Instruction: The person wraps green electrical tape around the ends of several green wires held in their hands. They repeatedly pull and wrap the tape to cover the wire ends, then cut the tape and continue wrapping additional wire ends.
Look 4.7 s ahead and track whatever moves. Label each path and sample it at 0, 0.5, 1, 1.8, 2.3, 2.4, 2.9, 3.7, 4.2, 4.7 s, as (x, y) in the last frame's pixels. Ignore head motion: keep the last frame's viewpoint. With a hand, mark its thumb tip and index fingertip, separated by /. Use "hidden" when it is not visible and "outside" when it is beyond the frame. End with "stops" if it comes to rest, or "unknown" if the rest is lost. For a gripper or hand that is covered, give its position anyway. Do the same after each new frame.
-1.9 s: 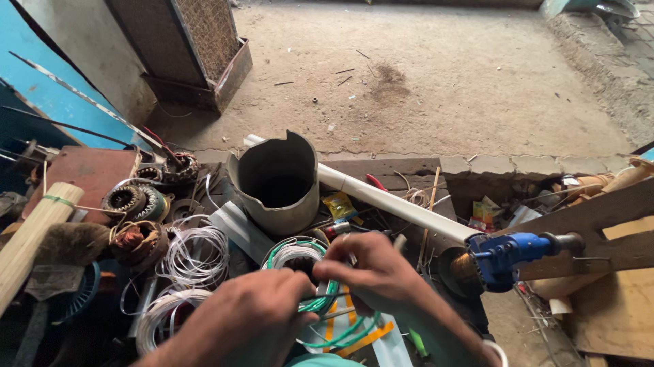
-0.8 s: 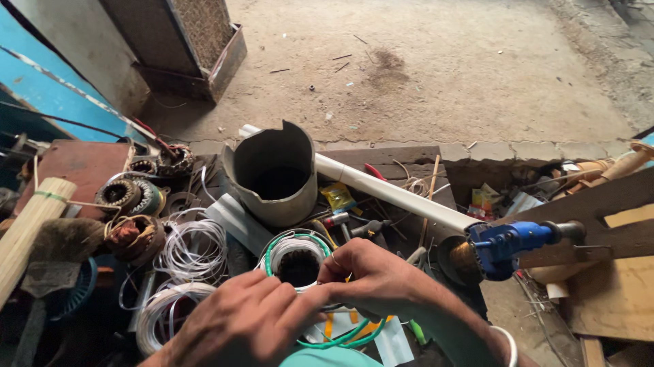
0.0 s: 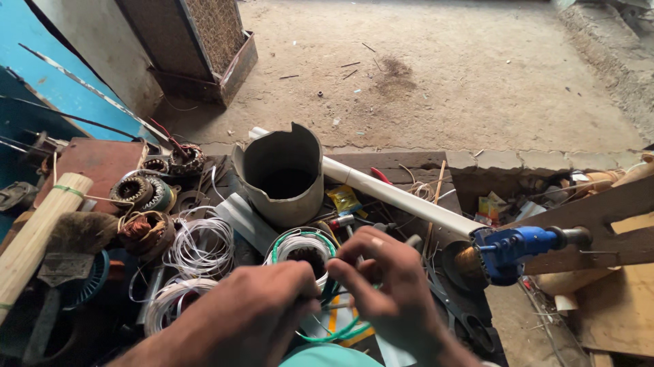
black insulated wire lead: (329, 294) (326, 309) (325, 302) (321, 297) (324, 302) (330, 303) (332, 296) (334, 300) stops
left hand: (311, 314)/(304, 299) (310, 324)/(312, 322) (307, 326)/(295, 305) (308, 300)/(314, 307) (319, 317)/(315, 293) (317, 318)/(316, 300) (316, 301)/(327, 310) (311, 306)/(317, 321) (320, 311)/(300, 296) (320, 307)/(335, 317)
right hand: (330, 265)/(338, 266) (333, 301)/(321, 278) (329, 259)/(338, 261) (323, 326)/(334, 312) (325, 288)/(334, 297) (322, 295)/(330, 305) (331, 323)/(336, 310) (340, 315)/(346, 281) (334, 282)/(333, 284) (344, 321)/(345, 296)

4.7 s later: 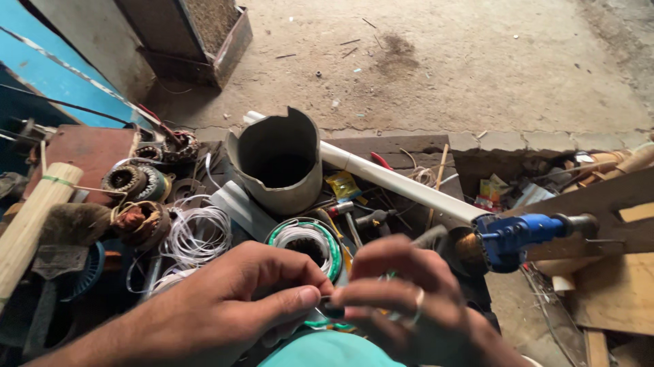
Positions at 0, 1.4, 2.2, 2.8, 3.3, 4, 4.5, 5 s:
black insulated wire lead: (329, 302) (348, 297) hidden hidden (343, 269) (318, 222) (308, 232) (310, 233)
green electrical tape roll: hidden hidden hidden (391, 297) (402, 276) (333, 304) hidden hidden
left hand: (315, 304)/(331, 313) (347, 305)/(328, 315) (341, 279)/(332, 263) (366, 221)/(325, 234) (292, 295)/(310, 268) (270, 254)/(279, 241) (264, 256)/(273, 241) (266, 256)/(274, 244)
right hand: (339, 319)/(340, 294) (350, 300)/(353, 288) (359, 259)/(366, 254) (448, 217)/(451, 214) (407, 270)/(413, 261) (351, 341)/(346, 326) outside outside

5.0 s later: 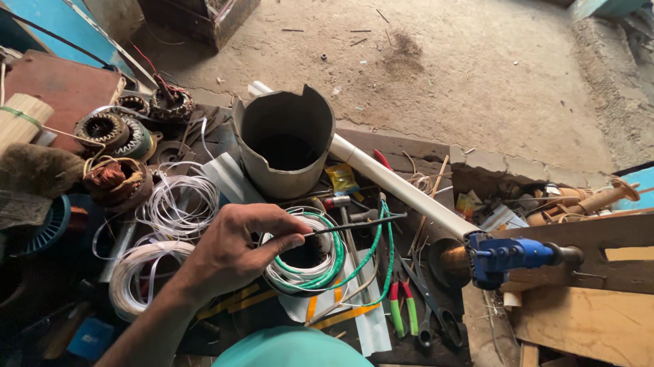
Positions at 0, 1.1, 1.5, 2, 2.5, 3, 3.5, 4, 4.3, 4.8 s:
black insulated wire lead: (349, 226) (350, 232) (347, 227) (323, 231) (322, 238) (321, 233) (348, 231) (325, 240) (334, 234) (336, 234)
green electrical tape roll: hidden (328, 250) (321, 253) (322, 207) (331, 265) (331, 212) (333, 260) (334, 225) (344, 261) (340, 221)
left hand: (298, 243)/(308, 231) (302, 246)/(310, 222) (301, 242)/(313, 231) (306, 246)/(320, 231) (308, 248)/(316, 245) (313, 244)/(318, 238) (314, 234)/(323, 240) (322, 257)/(322, 247) (319, 245)/(324, 238) (321, 240)/(327, 249)
right hand: outside (325, 277)/(325, 266) (320, 283)/(320, 268) (321, 237)/(329, 218) (330, 230)/(333, 225) (321, 223)/(338, 229) (336, 247)/(339, 229) (325, 224)/(341, 235) (340, 231)/(341, 236) (327, 243)/(338, 230)

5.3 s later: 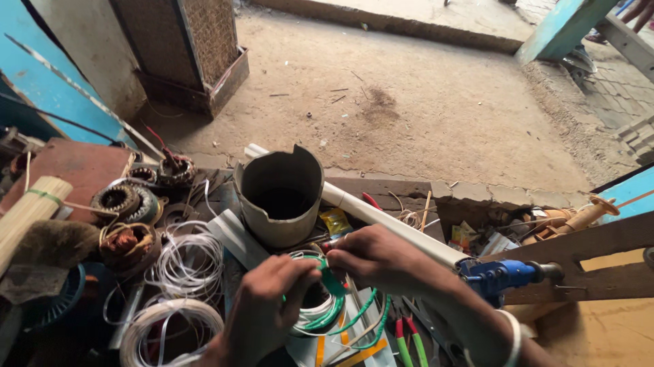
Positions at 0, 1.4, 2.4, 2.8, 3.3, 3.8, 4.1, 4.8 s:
black insulated wire lead: (327, 265) (348, 251) (337, 269) (343, 261) (327, 273) (349, 276) (336, 270) (340, 268)
green electrical tape roll: (333, 281) (332, 259) (345, 294) (333, 271) (339, 280) (336, 286) (331, 267) (350, 294)
left hand: (317, 275)/(314, 262) (312, 261)/(321, 271) (321, 276)/(322, 274) (321, 268)/(331, 279) (329, 288)/(322, 276) (330, 281)/(341, 290) (318, 279)/(327, 280) (330, 281)/(331, 284)
right hand: (329, 260)/(340, 268) (339, 266)/(340, 245) (348, 266)/(348, 269) (329, 284)/(337, 263) (322, 262)/(345, 276) (350, 284)/(355, 260) (335, 282)/(338, 262) (349, 261)/(350, 269)

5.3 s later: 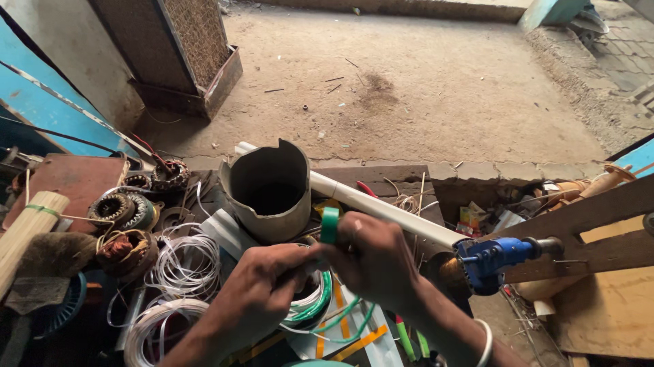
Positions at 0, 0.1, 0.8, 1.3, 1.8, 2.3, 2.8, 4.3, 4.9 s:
black insulated wire lead: (317, 260) (315, 263) (328, 267) (325, 263) (329, 266) (329, 258) (314, 276) (328, 270) (320, 284)
green electrical tape roll: (330, 226) (323, 233) (325, 292) (330, 233) (337, 289) (335, 246) (333, 294) (330, 297) (330, 291)
left hand: (308, 273)/(315, 269) (308, 279)/(314, 269) (312, 278)/(323, 289) (319, 281)/(321, 262) (317, 277)/(312, 274) (321, 270)/(326, 267) (319, 281)/(308, 261) (312, 286)/(320, 292) (317, 302)/(306, 291)
right hand: (313, 252)/(333, 246) (311, 248)/(333, 256) (331, 281)/(334, 255) (318, 254)/(336, 257) (331, 250)/(333, 263) (323, 267)/(333, 253) (321, 261)/(338, 284) (336, 279)/(338, 265) (315, 266)/(339, 285)

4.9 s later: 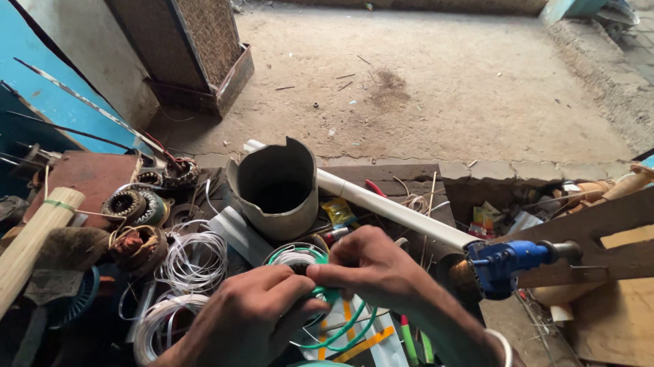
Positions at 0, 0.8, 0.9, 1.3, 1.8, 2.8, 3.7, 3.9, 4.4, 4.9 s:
green electrical tape roll: (329, 296) (329, 241) (323, 250) (333, 310) (332, 240) (330, 244) (333, 247) (337, 304) (342, 303) (316, 256)
left hand: (315, 308)/(305, 296) (307, 304)/(312, 276) (311, 316)/(307, 294) (297, 294)/(306, 289) (310, 302)/(310, 289) (320, 303)/(313, 288) (314, 309)/(315, 298) (319, 310)/(301, 293) (305, 293)/(317, 298) (309, 301)/(294, 288)
right hand: (314, 270)/(339, 290) (313, 266)/(330, 273) (310, 268)/(331, 285) (338, 281)/(336, 272) (319, 264)/(341, 273) (316, 264)/(340, 274) (318, 277)/(332, 277) (317, 278)/(339, 298) (343, 293)/(348, 274) (314, 267)/(333, 284)

